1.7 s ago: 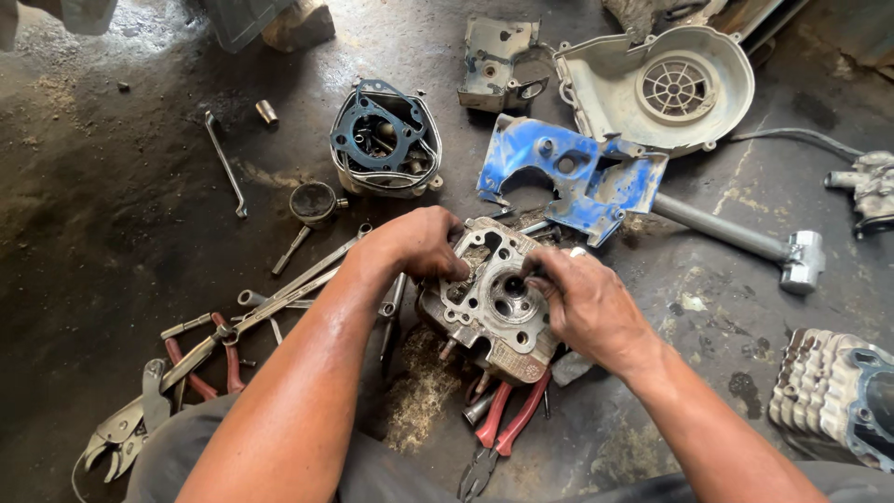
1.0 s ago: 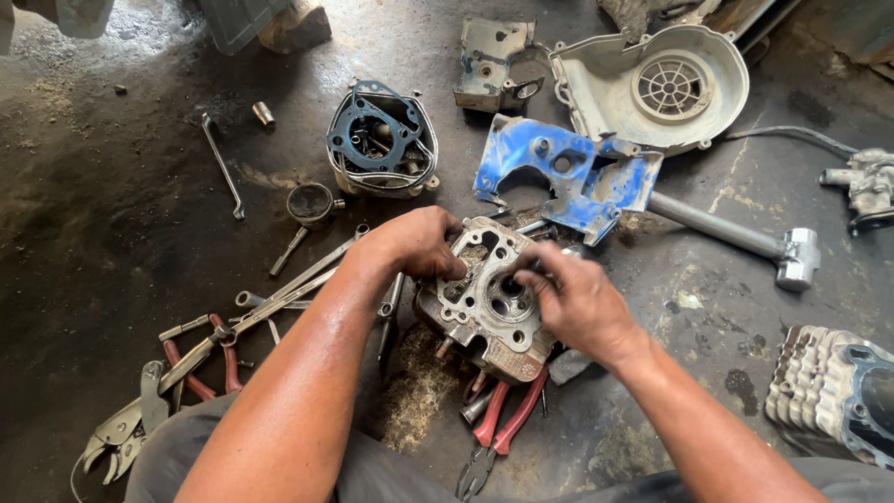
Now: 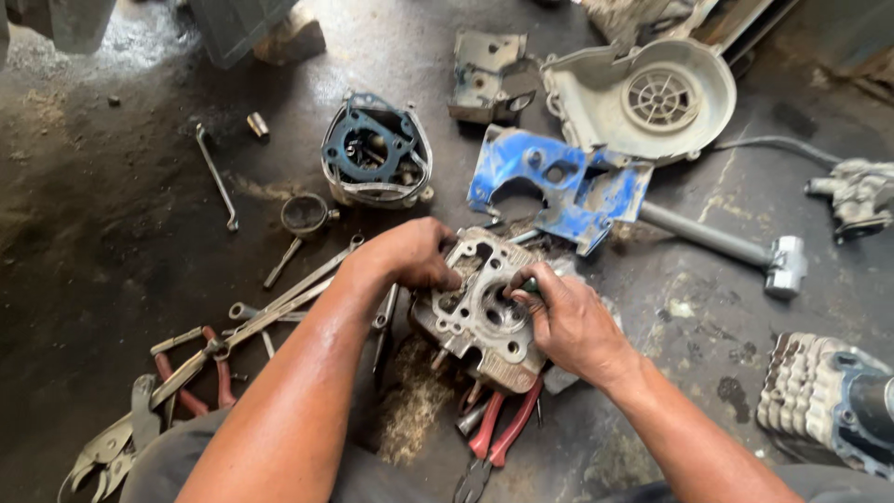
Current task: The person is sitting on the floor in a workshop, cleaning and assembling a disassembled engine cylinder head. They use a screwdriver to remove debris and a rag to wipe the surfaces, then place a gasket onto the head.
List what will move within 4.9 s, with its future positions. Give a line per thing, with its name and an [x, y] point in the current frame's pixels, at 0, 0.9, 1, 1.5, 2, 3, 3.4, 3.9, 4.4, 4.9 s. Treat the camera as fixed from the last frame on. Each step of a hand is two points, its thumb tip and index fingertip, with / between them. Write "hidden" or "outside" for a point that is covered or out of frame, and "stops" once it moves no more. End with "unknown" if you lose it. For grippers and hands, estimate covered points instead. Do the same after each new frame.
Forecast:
aluminium cylinder head: [489, 309] [489, 310] [495, 307] [489, 310] [487, 312] [487, 300] [503, 285] [493, 297] stops
green-handled screwdriver: [527, 285] [529, 296] [548, 285] [541, 286] [547, 290] [532, 276] [550, 236] [550, 239] [550, 241] [554, 245]
left hand: [456, 285]/[459, 260] [455, 286]/[454, 259] [456, 284]/[454, 258] [457, 283]/[451, 256] [454, 281]/[448, 254] [460, 262]/[439, 231] [456, 254]/[432, 218] [458, 259]/[437, 226] [456, 254]/[433, 216] [455, 256]/[433, 219]
right hand: [530, 292]/[525, 270] [519, 298]/[507, 291] [527, 286]/[516, 273] [527, 287]/[524, 274] [531, 292]/[526, 278] [530, 285]/[522, 271] [532, 245]/[533, 222] [522, 284]/[507, 264] [529, 245]/[535, 241] [531, 244]/[535, 242]

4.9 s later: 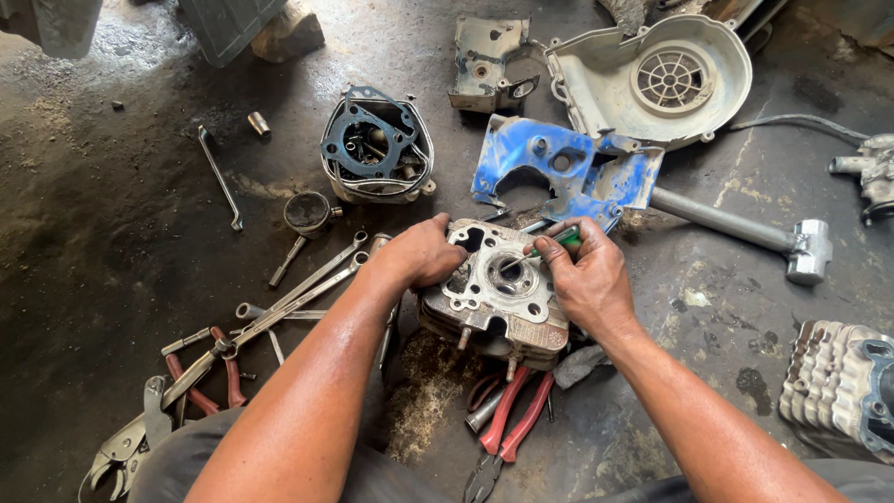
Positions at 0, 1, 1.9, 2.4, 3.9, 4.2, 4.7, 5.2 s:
aluminium cylinder head: [497, 289] [489, 290] [491, 291] [489, 293] [494, 303] [485, 299] [470, 307] [482, 298]
green-handled screwdriver: [562, 239] [543, 254] [559, 247] [557, 250] hidden hidden hidden hidden
grey cloth rag: [581, 363] [581, 363] [581, 363] [581, 363] [578, 291] [519, 289] [517, 275] [514, 285]
left hand: [459, 253]/[437, 215] [459, 253]/[438, 217] [460, 255]/[439, 218] [461, 254]/[438, 214] [461, 268]/[451, 221] [457, 264]/[455, 219] [481, 263]/[461, 220] [470, 269]/[470, 230]
right hand: [537, 239]/[542, 236] [522, 258]/[527, 258] [535, 245]/[541, 242] [537, 246]/[540, 246] [593, 260]/[599, 242] [507, 334]/[517, 319] [470, 344]/[464, 300] [477, 309]/[492, 285]

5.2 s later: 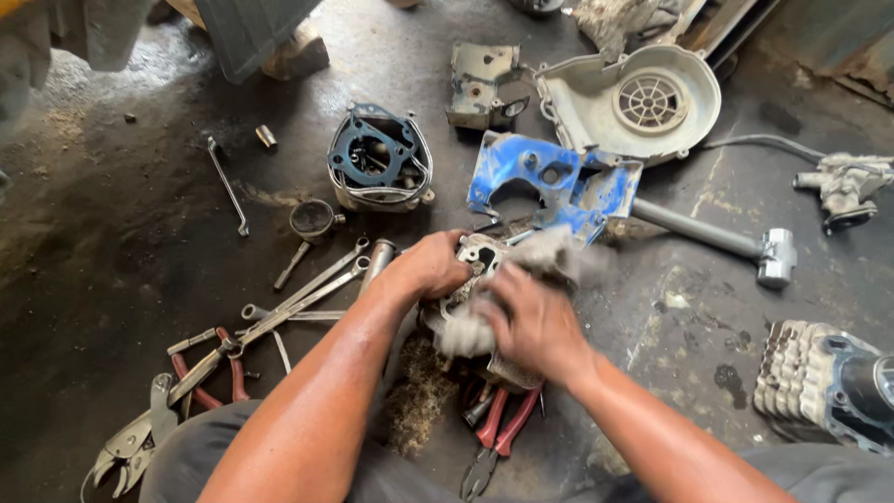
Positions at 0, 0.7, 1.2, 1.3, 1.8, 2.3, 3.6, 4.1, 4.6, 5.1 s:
aluminium cylinder head: [479, 300] [479, 316] [493, 309] [490, 308] [491, 310] [480, 308] [498, 311] [502, 316] stops
grey cloth rag: [517, 279] [506, 232] [599, 258] [556, 282] [614, 357] [651, 336] stops
white plastic brush: hidden hidden hidden hidden hidden [671, 299] [577, 329] [559, 326] stops
left hand: [469, 273]/[469, 238] [466, 273]/[466, 238] [464, 267]/[466, 235] [465, 265]/[467, 234] [463, 270]/[470, 243] [445, 272]/[450, 236] [482, 268]/[472, 239] [486, 268]/[468, 231] [486, 270]/[475, 233] [490, 273]/[484, 234]
right hand: [478, 307]/[491, 286] [504, 262]/[512, 250] [586, 289]/[584, 278] [555, 281]/[554, 271] [624, 328]/[629, 304] [610, 317]/[628, 293] [548, 327]/[548, 309] [546, 325]/[555, 315] stops

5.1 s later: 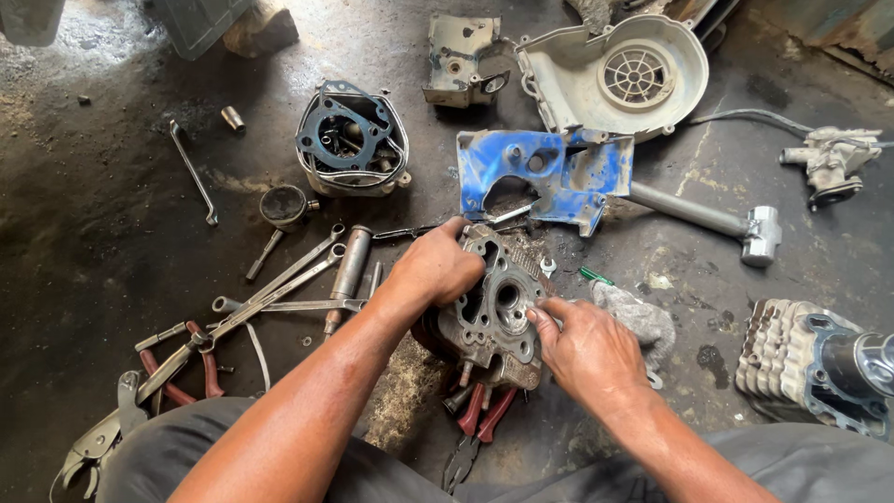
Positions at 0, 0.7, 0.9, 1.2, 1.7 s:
white plastic brush: [546, 317] [575, 329] [552, 317] stops
left hand: [470, 263]/[465, 222] [459, 259]/[441, 222] [462, 263]/[446, 224] [465, 271]/[447, 228] [469, 275]/[455, 228]
right hand: [534, 312]/[544, 306] [554, 297]/[561, 265] [541, 316]/[538, 298] [528, 321]/[539, 314] [538, 313]/[546, 301]

